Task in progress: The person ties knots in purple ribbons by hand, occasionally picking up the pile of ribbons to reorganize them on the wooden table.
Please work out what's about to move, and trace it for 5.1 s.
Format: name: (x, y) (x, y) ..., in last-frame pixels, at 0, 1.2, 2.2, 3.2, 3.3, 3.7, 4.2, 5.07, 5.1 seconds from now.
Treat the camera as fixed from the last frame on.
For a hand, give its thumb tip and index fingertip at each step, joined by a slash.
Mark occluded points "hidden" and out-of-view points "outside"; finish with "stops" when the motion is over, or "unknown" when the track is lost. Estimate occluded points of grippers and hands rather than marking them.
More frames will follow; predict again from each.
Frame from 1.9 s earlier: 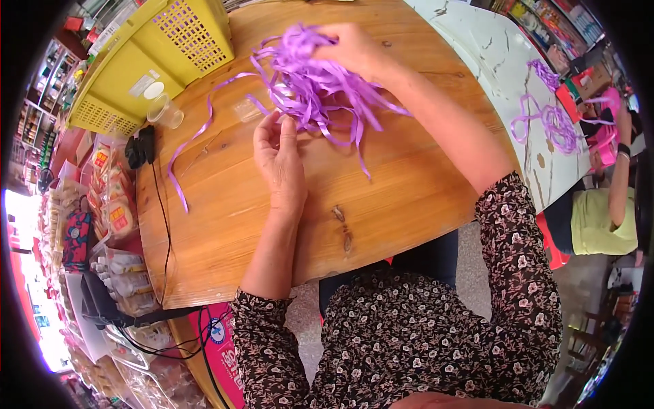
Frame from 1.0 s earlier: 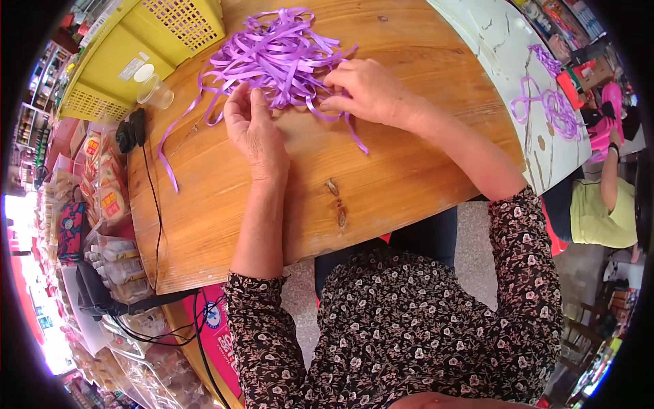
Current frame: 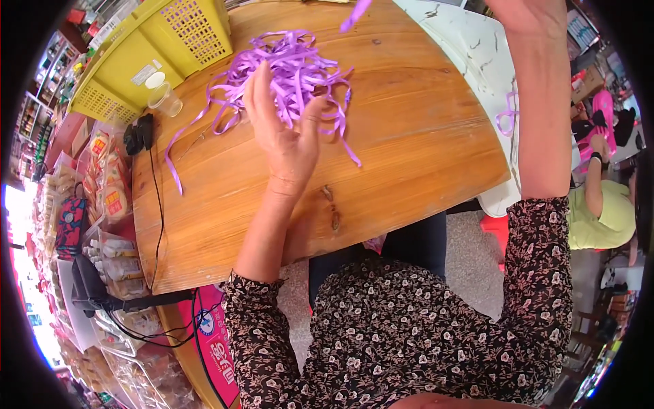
single purple ribbon: (357, 14) (359, 111) (351, 116) (355, 110) (354, 111) (354, 117) (358, 125) stops
left hand: (316, 91)/(274, 65) (365, 117)/(364, 110) (344, 117)/(346, 115) (356, 123)/(353, 113) (357, 124)/(355, 115) (357, 125)/(357, 119) (357, 127)/(360, 127) stops

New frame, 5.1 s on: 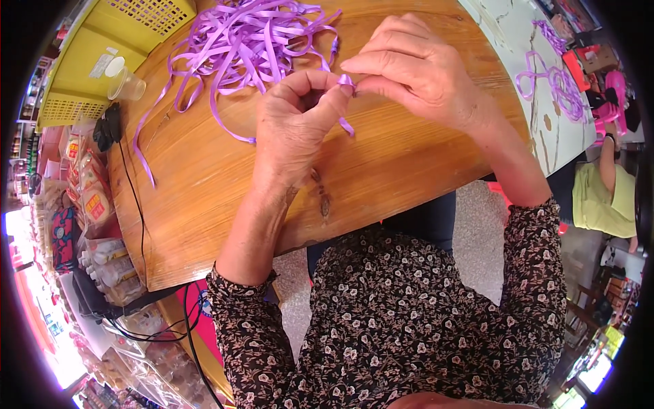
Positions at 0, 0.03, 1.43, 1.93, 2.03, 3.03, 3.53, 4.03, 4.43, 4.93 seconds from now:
left hand: (347, 85)/(345, 88) (347, 84)/(345, 86) (336, 86)/(337, 76) (328, 83)/(332, 75) (327, 83)/(332, 75) (337, 84)/(343, 82) (329, 81)/(340, 82) (338, 81)/(345, 84) (348, 87)/(349, 81) (342, 89)/(343, 84)
right hand: (366, 84)/(351, 60) (366, 84)/(352, 62) (365, 68)/(349, 68) (354, 77)/(342, 62) (356, 75)/(347, 57) (361, 91)/(364, 80) (361, 87)/(358, 68) (365, 88)/(364, 84) (375, 77)/(373, 68) (381, 66)/(374, 53)

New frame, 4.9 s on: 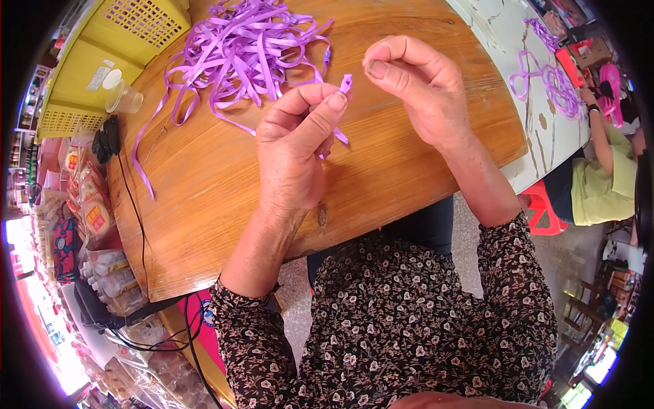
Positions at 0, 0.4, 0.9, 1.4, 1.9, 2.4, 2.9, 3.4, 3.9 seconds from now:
single purple ribbon: (345, 87) (342, 89) (339, 99) (317, 98) (323, 97) (323, 99) (326, 72) (318, 140) (329, 89)
left hand: (338, 98)/(339, 92) (333, 103)/(338, 99) (322, 102)/(323, 106) (309, 105)/(309, 105) (296, 102)/(294, 101) (302, 107)/(299, 107) (305, 79)/(305, 79) (248, 67)/(256, 59) (133, 93)/(148, 74)
right hand: (377, 73)/(369, 60) (353, 97)/(345, 70) (350, 97)/(357, 86) (352, 116)/(349, 98) (349, 111)/(357, 94) (353, 109)/(366, 101) (354, 119)/(333, 69) (332, 167)/(308, 143) (422, 93)/(408, 80)

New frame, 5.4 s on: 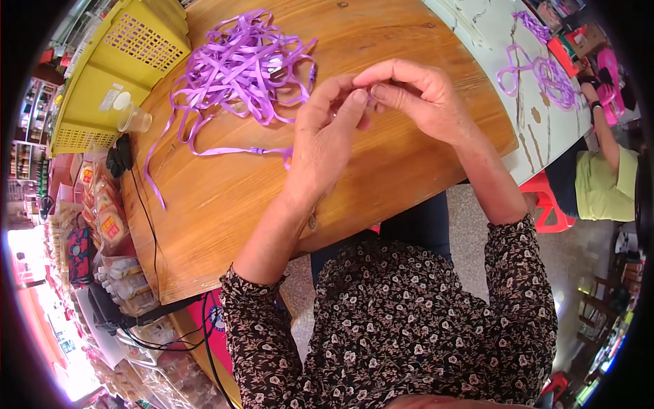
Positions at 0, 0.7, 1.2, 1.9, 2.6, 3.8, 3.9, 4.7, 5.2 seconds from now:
single purple ribbon: (288, 155) (370, 105) (366, 112) (359, 91) (361, 95) (351, 97) (351, 95) (348, 98) (360, 106)
left hand: (367, 99)/(364, 83) (349, 101)/(346, 101) (346, 100)/(345, 97) (355, 107)/(353, 96) (356, 106)/(355, 99) (347, 104)/(350, 100) (347, 102)/(349, 100) (346, 99)/(348, 104) (362, 108)/(361, 111)
right hand: (375, 92)/(361, 86) (401, 109)/(393, 101) (398, 125)/(388, 123) (375, 105)/(359, 84) (378, 107)/(372, 95) (364, 111)/(364, 108) (366, 105)/(366, 103) (366, 103)/(364, 97) (373, 107)/(370, 101)

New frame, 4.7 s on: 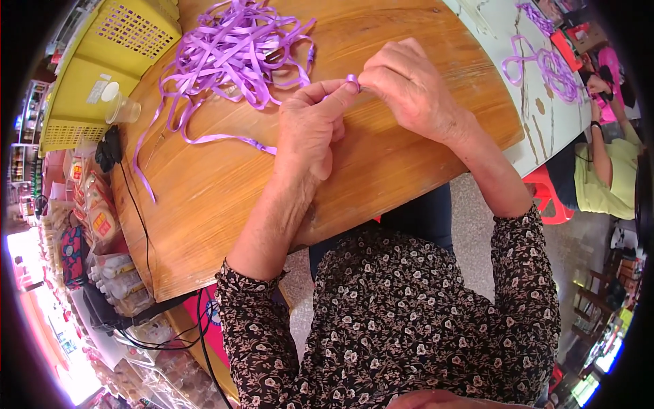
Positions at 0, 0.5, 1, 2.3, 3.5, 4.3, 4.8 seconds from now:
single purple ribbon: (353, 81) (367, 89) (355, 78) (362, 80) (381, 86) (382, 89) (384, 91)
left hand: (351, 82)/(351, 87) (368, 91)/(366, 94) (359, 84)/(353, 81) (359, 84)/(362, 82) (371, 99)/(371, 91) stops
right hand: (371, 86)/(370, 80) (380, 90)/(377, 84) (373, 79)/(373, 75) (384, 87)/(384, 76) (401, 82)/(393, 58) (404, 81)/(401, 69) (400, 83)/(400, 78)

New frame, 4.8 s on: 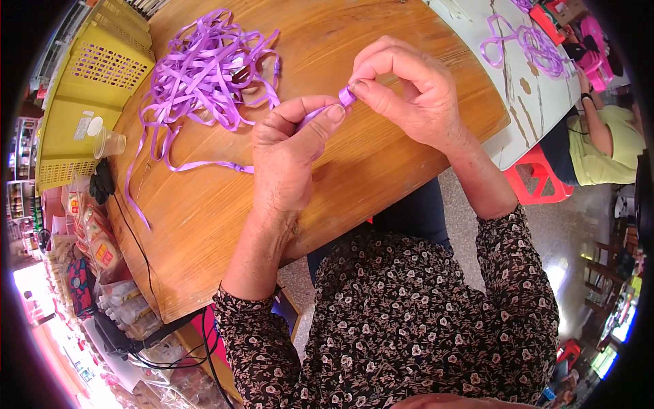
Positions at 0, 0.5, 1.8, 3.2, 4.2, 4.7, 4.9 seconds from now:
single purple ribbon: (346, 97) (346, 98) (353, 107) (335, 89) (314, 83) (319, 87) (320, 89)
left hand: (337, 111)/(337, 102) (335, 110)/(338, 101) (329, 107)/(326, 97) (310, 97)/(308, 91) (320, 99)/(318, 86) (314, 98)/(316, 94) (312, 95)/(318, 93)
right hand: (361, 86)/(360, 81) (362, 92)/(355, 77) (366, 82)/(354, 69) (361, 101)/(338, 97) (336, 102)/(313, 78) (338, 101)/(329, 81) (341, 102)/(328, 83)

